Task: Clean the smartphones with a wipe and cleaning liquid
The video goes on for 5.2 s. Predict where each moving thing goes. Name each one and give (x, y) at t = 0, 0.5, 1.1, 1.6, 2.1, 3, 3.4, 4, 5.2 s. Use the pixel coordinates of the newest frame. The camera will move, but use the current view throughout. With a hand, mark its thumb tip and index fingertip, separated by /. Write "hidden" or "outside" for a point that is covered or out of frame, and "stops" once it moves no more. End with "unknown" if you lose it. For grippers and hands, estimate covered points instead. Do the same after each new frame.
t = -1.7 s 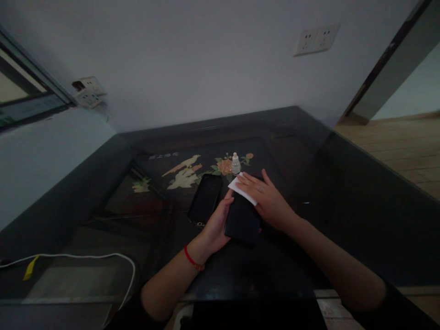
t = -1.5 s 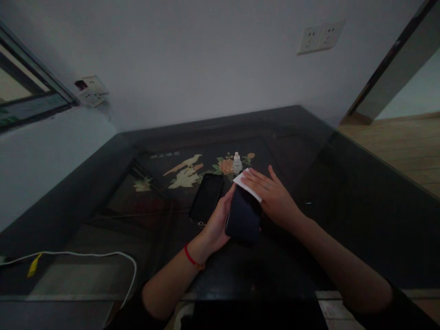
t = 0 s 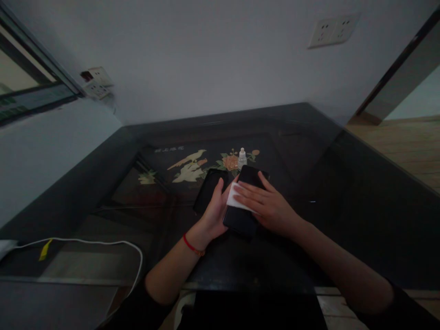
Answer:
blue smartphone: (245, 199) (245, 200) (242, 198) (234, 190) (234, 190) (230, 186) (230, 186) (236, 191) (231, 187)
white folded wipe: (242, 197) (257, 177) (262, 174) (246, 197) (238, 211) (242, 216) (245, 202) (238, 211) (249, 197)
left hand: (223, 180)/(243, 177) (224, 180)/(244, 174) (224, 178)/(241, 173) (217, 177)/(232, 170) (215, 176)/(232, 170) (215, 177)/(232, 170) (214, 177)/(230, 171) (216, 179)/(234, 172) (218, 180)/(237, 175)
right hand: (250, 205)/(231, 199) (265, 187)/(245, 175) (268, 184)/(249, 172) (256, 203)/(239, 200) (247, 218)/(230, 216) (253, 224)/(234, 217) (257, 211)/(238, 201) (245, 220)/(230, 216) (260, 205)/(241, 197)

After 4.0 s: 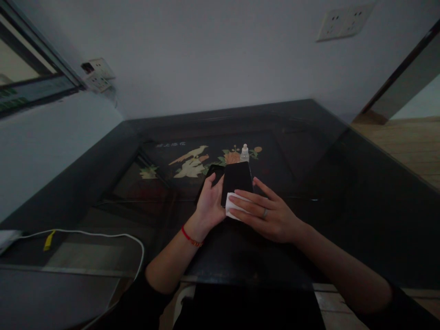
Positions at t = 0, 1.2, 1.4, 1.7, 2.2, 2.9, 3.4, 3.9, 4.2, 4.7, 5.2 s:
blue smartphone: (238, 187) (233, 183) (235, 183) (236, 183) (235, 184) (239, 189) (242, 188) (254, 201) (253, 208) (243, 196) (245, 194)
white folded wipe: (240, 207) (251, 193) (259, 183) (245, 205) (241, 211) (258, 184) (283, 164) (276, 169) (264, 181) (245, 200) (240, 216)
left hand: (218, 175)/(236, 168) (220, 176)/(239, 171) (222, 176)/(240, 173) (221, 176)/(241, 173) (221, 176)/(240, 173) (225, 177)/(245, 173) (230, 179)/(251, 176) (244, 192)/(252, 175) (241, 188)/(260, 185) (232, 182)/(249, 174) (230, 183)/(245, 171)
right hand: (246, 216)/(232, 212) (262, 201)/(243, 193) (266, 195)/(249, 181) (257, 211)/(238, 203) (252, 221)/(231, 211) (265, 199)/(251, 185) (285, 168)/(275, 154) (276, 171)/(262, 165) (267, 186)/(252, 175) (250, 209)/(233, 199) (242, 224)/(227, 214)

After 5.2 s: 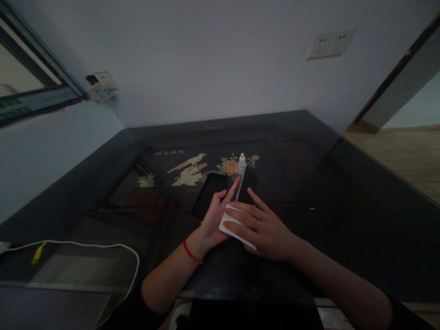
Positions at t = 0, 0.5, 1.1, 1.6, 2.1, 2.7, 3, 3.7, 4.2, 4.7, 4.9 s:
blue smartphone: (243, 203) (234, 193) (240, 191) (237, 198) (245, 219) (245, 225) (245, 223) (241, 213) (239, 211) (234, 204) (241, 212)
white folded wipe: (238, 225) (248, 226) (268, 193) (262, 199) (260, 192) (249, 198) (251, 196) (241, 207) (238, 211) (235, 230) (239, 211)
left hand: (228, 191)/(242, 180) (217, 185)/(229, 173) (250, 203)/(230, 179) (245, 209)/(239, 187) (228, 190)/(258, 197) (232, 194)/(260, 205) (230, 193)/(260, 202) (223, 190)/(251, 192) (220, 191)/(249, 191) (210, 187)/(244, 186) (217, 191)/(252, 191)
right hand: (239, 234)/(224, 224) (253, 235)/(238, 225) (266, 184)/(263, 188) (264, 191)/(250, 188) (262, 197)/(248, 180) (251, 204)/(238, 192) (252, 204)/(237, 192) (245, 216)/(228, 202) (240, 220)/(227, 203) (238, 236)/(221, 224) (240, 219)/(228, 204)

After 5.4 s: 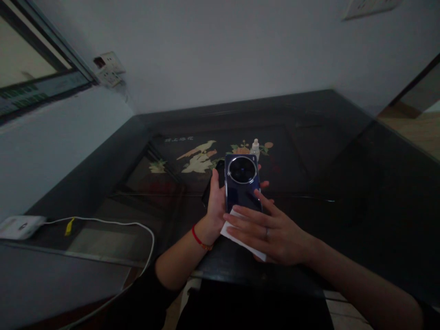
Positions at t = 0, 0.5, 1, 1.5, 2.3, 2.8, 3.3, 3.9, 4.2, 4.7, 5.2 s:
blue smartphone: (243, 191) (248, 197) (252, 200) (241, 191) (237, 190) (232, 184) (236, 187) (242, 192) (245, 194) (245, 195) (256, 205)
white folded wipe: (243, 233) (243, 225) (248, 212) (256, 204) (241, 222) (263, 208) (263, 203) (259, 200) (249, 207) (272, 188) (280, 178)
left hand: (216, 170)/(257, 168) (221, 172)/(262, 173) (228, 176)/(267, 180) (216, 169)/(254, 168) (212, 167)/(248, 165) (206, 162)/(244, 157) (210, 164)/(247, 159) unknown
right hand: (248, 241)/(229, 226) (247, 236)/(227, 223) (252, 218)/(234, 204) (258, 218)/(241, 203) (246, 234)/(228, 219) (265, 217)/(248, 205) (265, 214)/(250, 199) (261, 213)/(247, 198) (250, 211)/(239, 196) (268, 197)/(260, 184) (277, 187)/(266, 168)

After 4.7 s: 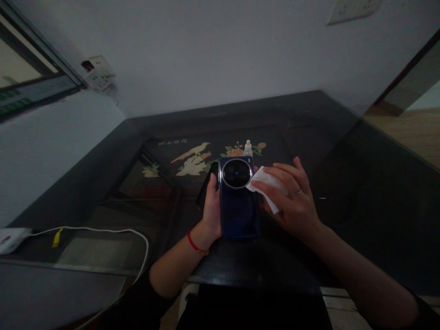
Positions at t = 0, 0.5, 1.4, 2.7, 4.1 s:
blue smartphone: (239, 196) (250, 206) (246, 204) (252, 212) (244, 201)
white folded wipe: (265, 188) (271, 178) (281, 179) (258, 185) (265, 183)
left hand: (216, 174)/(251, 170) (229, 182)/(264, 181) (220, 177)/(259, 177) (233, 183)/(265, 186) (221, 177)/(256, 175)
right hand: (261, 197)/(253, 184) (270, 187)/(258, 169) (284, 183)/(271, 166) (262, 196)/(248, 182) (267, 194)/(255, 179)

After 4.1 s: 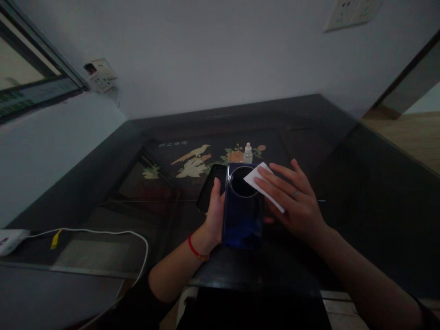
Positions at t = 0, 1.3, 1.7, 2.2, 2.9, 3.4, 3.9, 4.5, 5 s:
blue smartphone: (243, 204) (248, 217) (250, 212) (243, 208) (237, 204) (234, 194) (233, 192) (253, 191) (286, 166)
white folded wipe: (265, 185) (298, 178) (285, 178) (249, 199) (248, 196) (275, 182) (287, 190) (297, 197) (297, 197)
black phone case: (212, 187) (212, 187) (212, 187) (212, 187) (212, 187) (212, 187) (212, 187) (220, 193) (219, 191)
left hand: (221, 179)/(255, 177) (221, 179)/(270, 181) (226, 181)/(263, 183) unknown
right hand: (267, 197)/(254, 181) (300, 186)/(287, 166) (285, 187)/(273, 169) (252, 210)/(238, 199) (253, 207)/(237, 196) (280, 182)/(266, 173) (273, 180)/(268, 173) (255, 186)/(252, 163) (292, 160)/(291, 144)

